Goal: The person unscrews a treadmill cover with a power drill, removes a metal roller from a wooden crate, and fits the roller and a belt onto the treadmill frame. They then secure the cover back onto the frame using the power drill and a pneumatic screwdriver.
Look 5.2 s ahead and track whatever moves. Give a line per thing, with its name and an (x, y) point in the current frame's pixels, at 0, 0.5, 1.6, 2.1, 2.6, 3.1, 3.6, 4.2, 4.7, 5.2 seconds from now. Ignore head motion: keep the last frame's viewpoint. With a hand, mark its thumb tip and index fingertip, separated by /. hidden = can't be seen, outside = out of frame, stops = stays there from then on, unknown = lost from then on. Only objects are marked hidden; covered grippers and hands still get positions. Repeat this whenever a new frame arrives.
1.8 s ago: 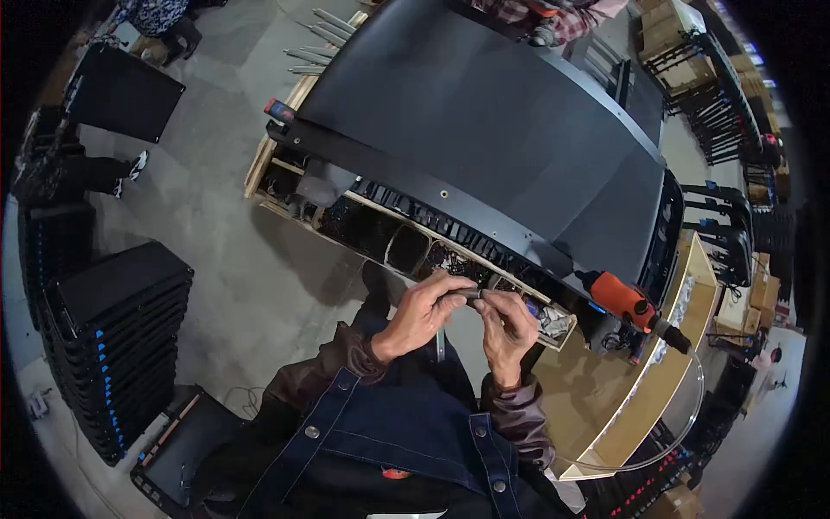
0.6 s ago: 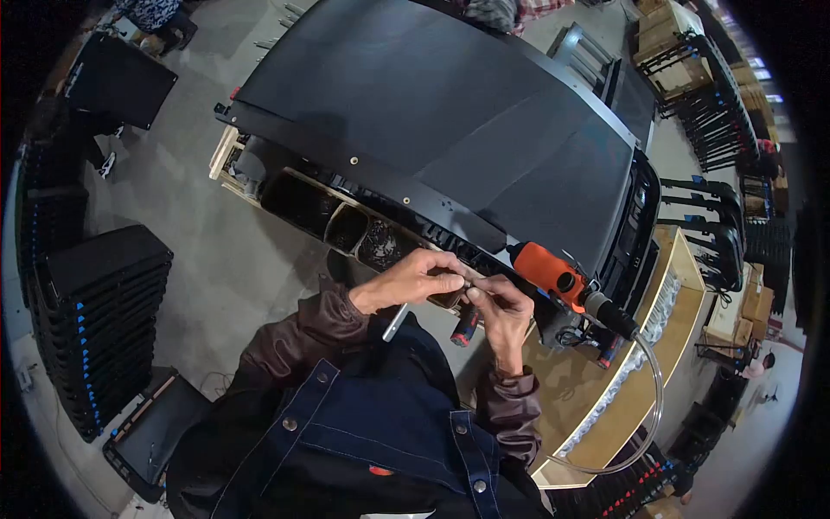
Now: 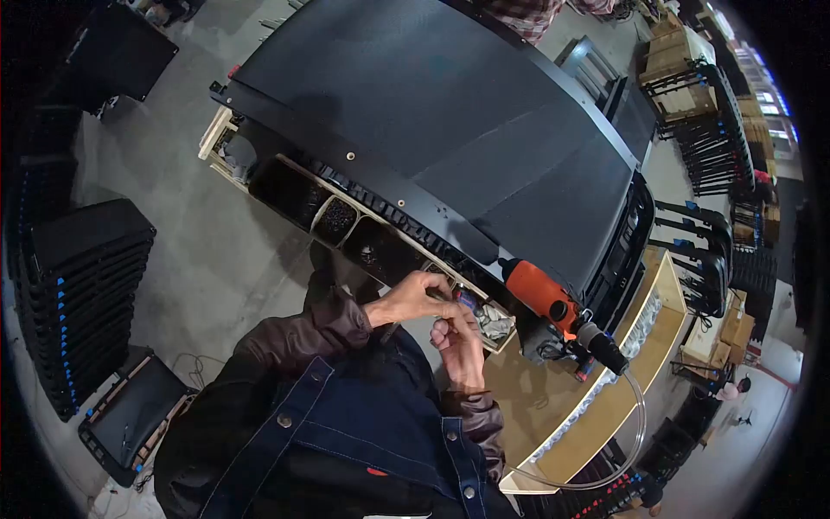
orange pneumatic screwdriver: (542, 293) (560, 262) (552, 266) (557, 266) (571, 320) (429, 323) (424, 297) (477, 274) (427, 198) (361, 123)
L-shaped metal socket wrench: (392, 328) hidden (442, 295) hidden hidden hidden (271, 205) (295, 265) (347, 232) (328, 242)
left hand: (455, 309)/(449, 303) (484, 261)/(488, 267) (472, 264)/(478, 264) (469, 260)/(464, 261) (372, 240)/(377, 236) (310, 192)/(309, 193) (297, 207)/(302, 212) (339, 251)/(346, 242) (348, 168)/(366, 176) (348, 175)/(357, 198)
right hand: (463, 312)/(461, 306) (563, 249)/(590, 235) (538, 261)/(560, 242) (540, 248)/(566, 230) (576, 305)/(581, 282) (414, 308)/(446, 290) (414, 286)/(443, 260) (485, 263)/(498, 243) (400, 173)/(449, 151) (320, 114)/(349, 82)

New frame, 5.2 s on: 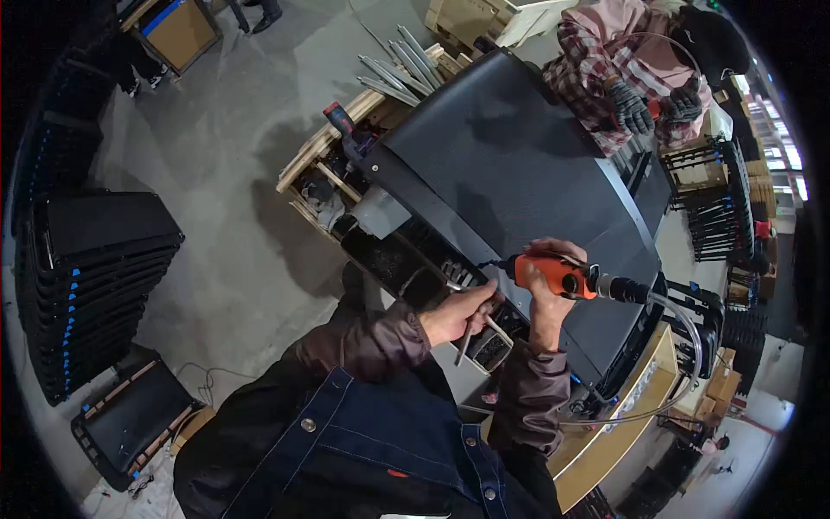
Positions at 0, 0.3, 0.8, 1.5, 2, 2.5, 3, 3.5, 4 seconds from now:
orange pneumatic screwdriver: (554, 275) (558, 263) (565, 282) (548, 212) (513, 261) (563, 288) (541, 262) (541, 289) (541, 289)
L-shaped metal socket wrench: (467, 332) (420, 327) (427, 276) (432, 279) (431, 282) (428, 282) (424, 260) (379, 308) (350, 341)
left hand: (491, 280)/(495, 300) (458, 297)/(449, 305) (454, 235)/(441, 252) (452, 236)/(441, 252) (454, 236)/(443, 253) (449, 235)/(443, 242) (451, 232)/(453, 239) (399, 257)/(407, 270) (374, 301)/(379, 319)
right hand: (531, 262)/(557, 244) (537, 253)/(562, 235) (555, 264)/(580, 258) (517, 227)/(525, 199) (486, 256)/(502, 230) (555, 275)/(578, 260) (522, 247)/(545, 235) (470, 301)/(474, 298) (416, 295)/(417, 291)

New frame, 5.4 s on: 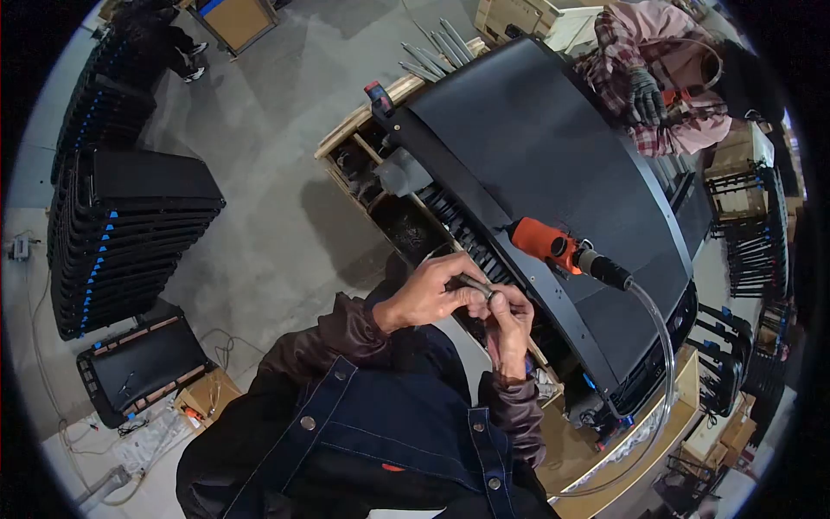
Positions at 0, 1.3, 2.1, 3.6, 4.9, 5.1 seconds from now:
orange pneumatic screwdriver: (546, 245) (548, 253) (551, 225) (542, 239) (517, 419) (514, 404)
L-shaped metal socket wrench: (472, 284) (448, 285) (456, 272) hidden hidden hidden
left hand: (481, 295)/(482, 279) (484, 246)/(486, 253) (488, 226)/(493, 237) (462, 241)/(462, 242) (497, 213)/(505, 216) (506, 222)/(514, 233)
right hand: (495, 296)/(487, 289) (530, 219)/(574, 220) (525, 195)/(551, 195) (519, 199)/(551, 189) (523, 416)/(527, 414) (521, 404)/(525, 400)

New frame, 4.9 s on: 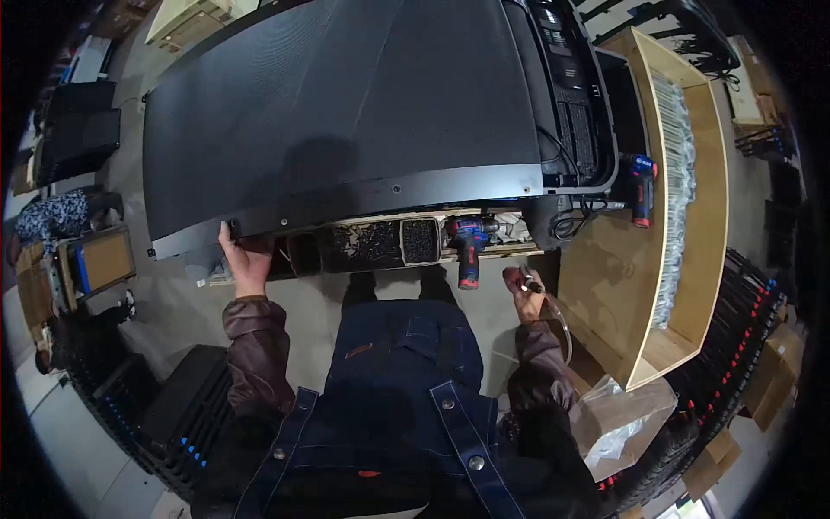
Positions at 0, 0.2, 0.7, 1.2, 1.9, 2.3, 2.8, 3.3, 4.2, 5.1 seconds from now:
orange pneumatic screwdriver: (521, 282) (510, 268) (508, 267) (508, 267) (508, 267) hidden hidden hidden hidden hidden
blue cordless power drill: (468, 236) (468, 236) (470, 237) (475, 238) (468, 302) (428, 303) (433, 314) (550, 302) (551, 169) (542, 164)
left hand: (223, 222)/(240, 206) (229, 220)/(250, 209) (384, 244)/(368, 229) (363, 243)/(363, 239) (350, 238)/(357, 239) (361, 244)/(369, 244) (367, 260)/(378, 259) (493, 212)/(513, 226) (652, 247)/(641, 233) (646, 243)/(632, 230)
right hand: (516, 279)/(521, 270) (507, 266)/(510, 258) (466, 259)/(488, 247) (473, 258)/(492, 237) (465, 331)/(473, 318) (416, 329)/(429, 310) (417, 337)/(428, 312) (521, 321)/(530, 300) (599, 205)/(583, 174) (585, 195)/(568, 168)

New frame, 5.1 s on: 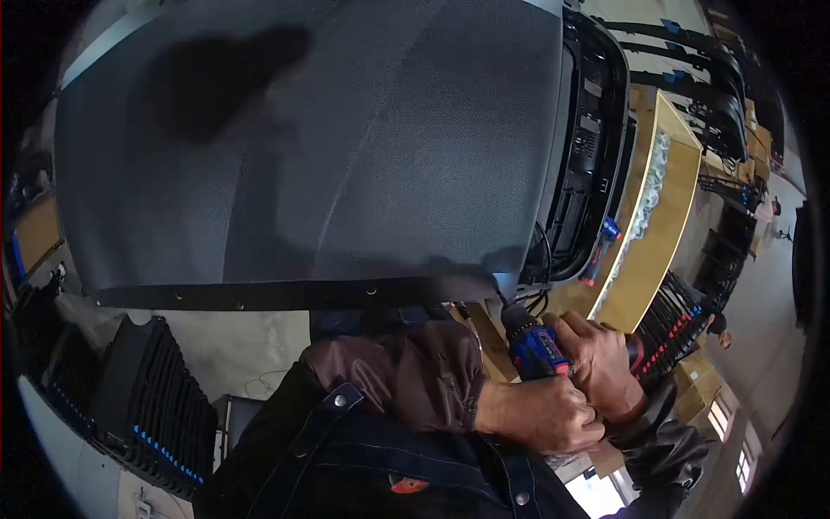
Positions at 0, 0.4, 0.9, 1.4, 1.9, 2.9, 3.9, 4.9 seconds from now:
blue cordless power drill: (536, 348) (572, 355) (504, 371) (456, 376) (310, 387) (209, 351) (337, 378) (349, 367)
left hand: (580, 438)/(576, 426) (450, 317)/(464, 292) (407, 357)/(411, 325) (363, 389)/(368, 371) (235, 317)/(257, 328) (186, 426)/(167, 402) (312, 263)/(312, 258) (289, 283)/(297, 275)
right hand: (557, 357)/(553, 321) (581, 373)/(578, 339) (481, 393)/(480, 379) (440, 406)/(434, 390) (309, 407)/(303, 392) (241, 417)/(244, 364) (341, 400)/(340, 361) (338, 387)/(339, 372)

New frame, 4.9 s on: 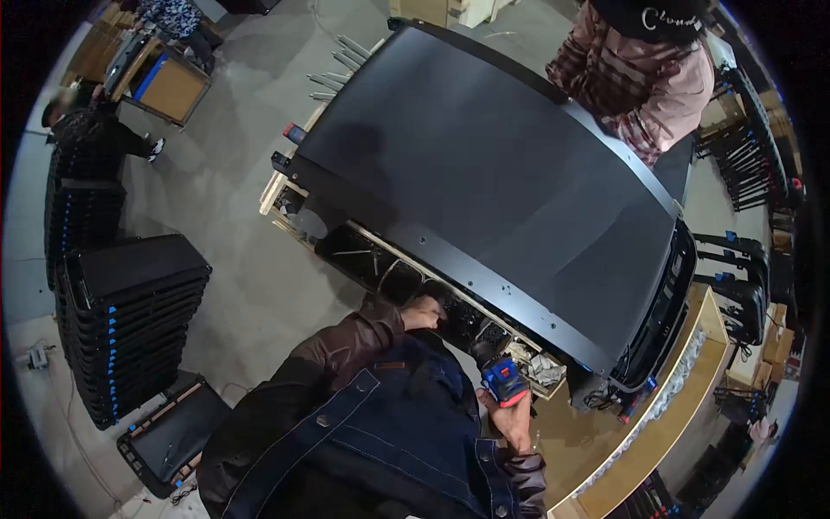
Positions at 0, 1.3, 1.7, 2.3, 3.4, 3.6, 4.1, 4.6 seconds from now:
blue cordless power drill: (503, 378) (439, 357) (456, 319) (369, 259) (233, 155) (243, 155) (257, 154) (255, 149)
left hand: (432, 315)/(439, 314) (420, 203)/(430, 201) (401, 207)/(414, 213) (316, 189)/(328, 194) (204, 150)/(224, 122) (221, 148)/(230, 120) (227, 147)/(233, 125) (235, 156)/(236, 128)
right hand: (481, 393)/(487, 381) (403, 364)/(419, 350) (413, 330)/(428, 312) (338, 277)/(351, 258) (246, 183)/(265, 161) (241, 179)/(262, 158) (253, 179)/(282, 159) (258, 168)/(276, 144)

